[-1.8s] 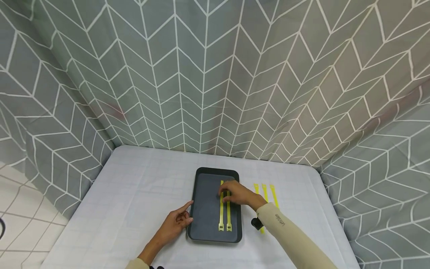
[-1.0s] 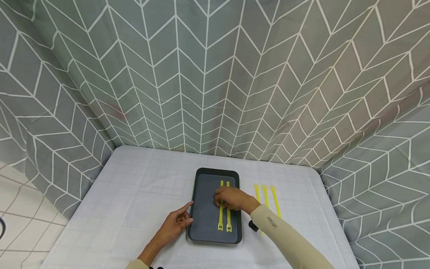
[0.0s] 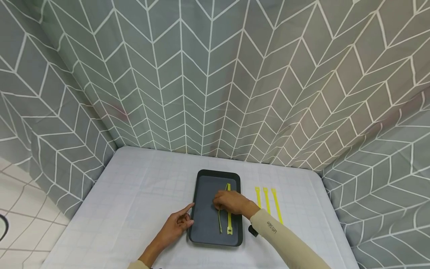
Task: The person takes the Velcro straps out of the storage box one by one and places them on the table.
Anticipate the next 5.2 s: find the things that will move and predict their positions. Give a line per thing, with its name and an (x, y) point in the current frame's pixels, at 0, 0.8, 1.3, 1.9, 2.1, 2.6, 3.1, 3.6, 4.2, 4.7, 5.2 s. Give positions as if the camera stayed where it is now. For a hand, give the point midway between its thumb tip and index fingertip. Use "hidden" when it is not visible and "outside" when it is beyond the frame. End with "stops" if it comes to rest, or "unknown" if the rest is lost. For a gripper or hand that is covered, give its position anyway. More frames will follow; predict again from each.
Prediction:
yellow Velcro strap: (219, 207) (216, 204) (220, 195) (231, 188) (235, 186) (244, 189) (250, 198) (252, 206) (252, 210) stops
right hand: (218, 210) (213, 207) (217, 198) (227, 191) (231, 188) (242, 187) (249, 196) (252, 204) (253, 208) stops

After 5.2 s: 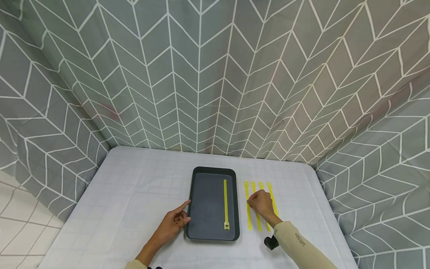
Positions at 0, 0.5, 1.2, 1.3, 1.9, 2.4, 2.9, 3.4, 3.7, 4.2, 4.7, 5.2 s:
yellow Velcro strap: (226, 204) (226, 204) (226, 204) (226, 204) (226, 204) (226, 204) (226, 204) (226, 204) (225, 205) (226, 204) (223, 204) (216, 199)
right hand: (249, 204) (249, 201) (240, 191) (239, 190) (226, 194) (222, 202) (222, 211) (223, 210) (224, 210) (226, 208) (222, 208) (212, 203)

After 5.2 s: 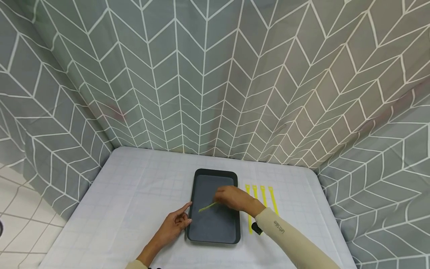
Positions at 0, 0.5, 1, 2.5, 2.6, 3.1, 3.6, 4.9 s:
yellow Velcro strap: (218, 201) (220, 187) (226, 184) (243, 202) (243, 203) (243, 207) stops
right hand: (214, 204) (215, 190) (222, 181) (243, 200) (243, 202) stops

